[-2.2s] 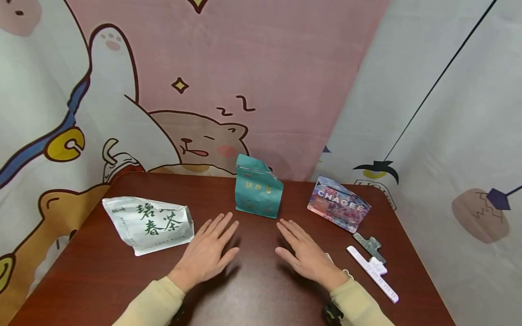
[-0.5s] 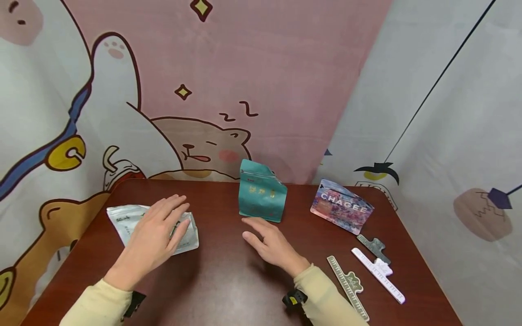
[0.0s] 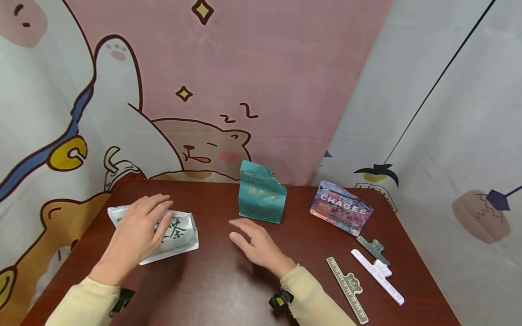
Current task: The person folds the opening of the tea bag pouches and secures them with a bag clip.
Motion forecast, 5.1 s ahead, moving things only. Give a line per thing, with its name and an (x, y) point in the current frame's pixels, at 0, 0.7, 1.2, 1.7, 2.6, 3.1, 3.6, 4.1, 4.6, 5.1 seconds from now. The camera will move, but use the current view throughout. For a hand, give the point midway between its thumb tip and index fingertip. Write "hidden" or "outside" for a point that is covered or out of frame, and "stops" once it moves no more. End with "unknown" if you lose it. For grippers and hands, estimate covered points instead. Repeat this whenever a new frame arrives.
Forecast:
white tea pouch with green characters: (160, 233) (160, 233) (160, 234) (163, 233) (171, 230) stops
left hand: (177, 210) (167, 208) (164, 209) (169, 213) (179, 212) (178, 212) (173, 214) stops
right hand: (235, 229) (217, 231) (205, 226) (199, 220) (197, 217) (197, 218) (196, 218) (195, 218) (193, 218) (189, 217)

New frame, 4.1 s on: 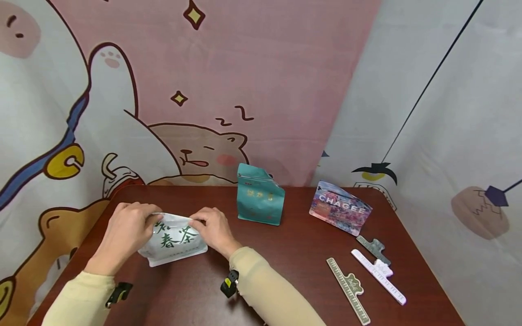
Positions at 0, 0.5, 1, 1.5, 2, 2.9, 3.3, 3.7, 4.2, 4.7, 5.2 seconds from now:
right hand: (193, 222) (191, 222) (187, 221) (187, 221) (188, 221) (191, 221) (193, 222) (195, 222) (207, 222) (225, 219) (241, 220)

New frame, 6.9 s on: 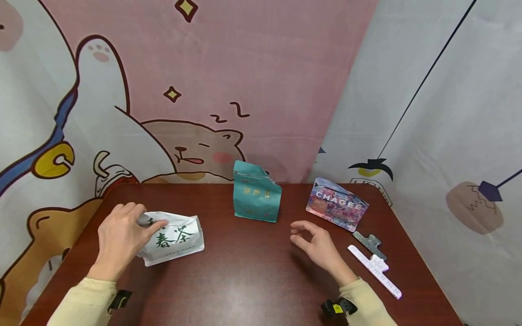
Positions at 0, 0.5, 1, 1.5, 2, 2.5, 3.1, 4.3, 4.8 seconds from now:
beige ruler-style bag clip: (346, 285) (346, 285) (346, 285) (346, 285) (346, 285) (346, 284) (346, 284) (340, 277) (331, 269)
right hand: (297, 232) (314, 240) (329, 247) (341, 257) (350, 266) (350, 273) (354, 279) (347, 272) (339, 265)

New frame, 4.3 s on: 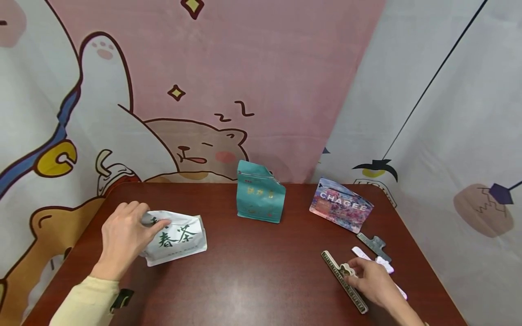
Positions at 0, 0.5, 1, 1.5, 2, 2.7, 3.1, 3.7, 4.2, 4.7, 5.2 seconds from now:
beige ruler-style bag clip: (345, 280) (337, 271) (325, 258) (315, 251) (304, 246) (290, 240) (280, 239) (266, 238) (255, 235) (241, 231) (231, 228)
right hand: (352, 274) (344, 268) (335, 256) (324, 248) (314, 242) (300, 238) (290, 236) (277, 235) (265, 232) (250, 228) (240, 226)

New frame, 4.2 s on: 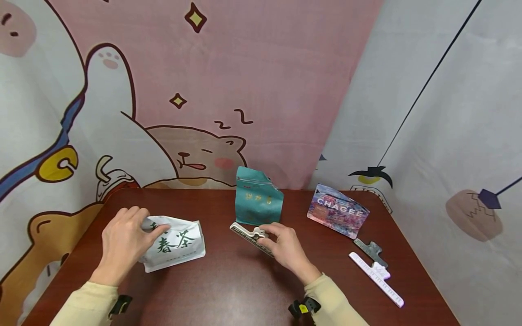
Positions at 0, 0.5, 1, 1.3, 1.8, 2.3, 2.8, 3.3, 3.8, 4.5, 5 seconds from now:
beige ruler-style bag clip: (254, 239) (240, 235) (230, 232) (224, 230) (219, 229) (212, 227) (206, 224) (198, 223) (191, 222) (181, 221) (180, 221)
right hand: (263, 236) (249, 233) (238, 231) (232, 229) (227, 228) (222, 225) (216, 222) (210, 218) (202, 218) (192, 217) (189, 217)

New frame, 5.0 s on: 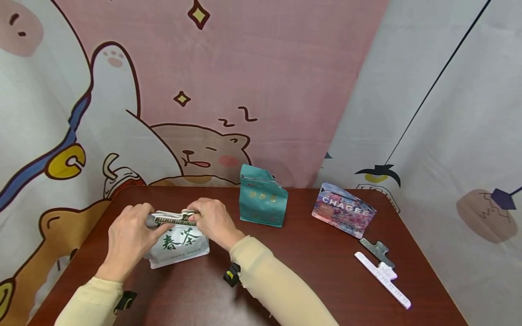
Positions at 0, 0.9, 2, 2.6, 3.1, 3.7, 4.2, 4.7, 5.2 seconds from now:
left hand: (167, 224) (168, 225) (167, 222) (178, 216) (187, 215) (203, 214) (217, 213) (230, 214) (241, 212)
right hand: (193, 215) (190, 215) (198, 214) (216, 217) (233, 219) (249, 224) (261, 224) (268, 224) (274, 223)

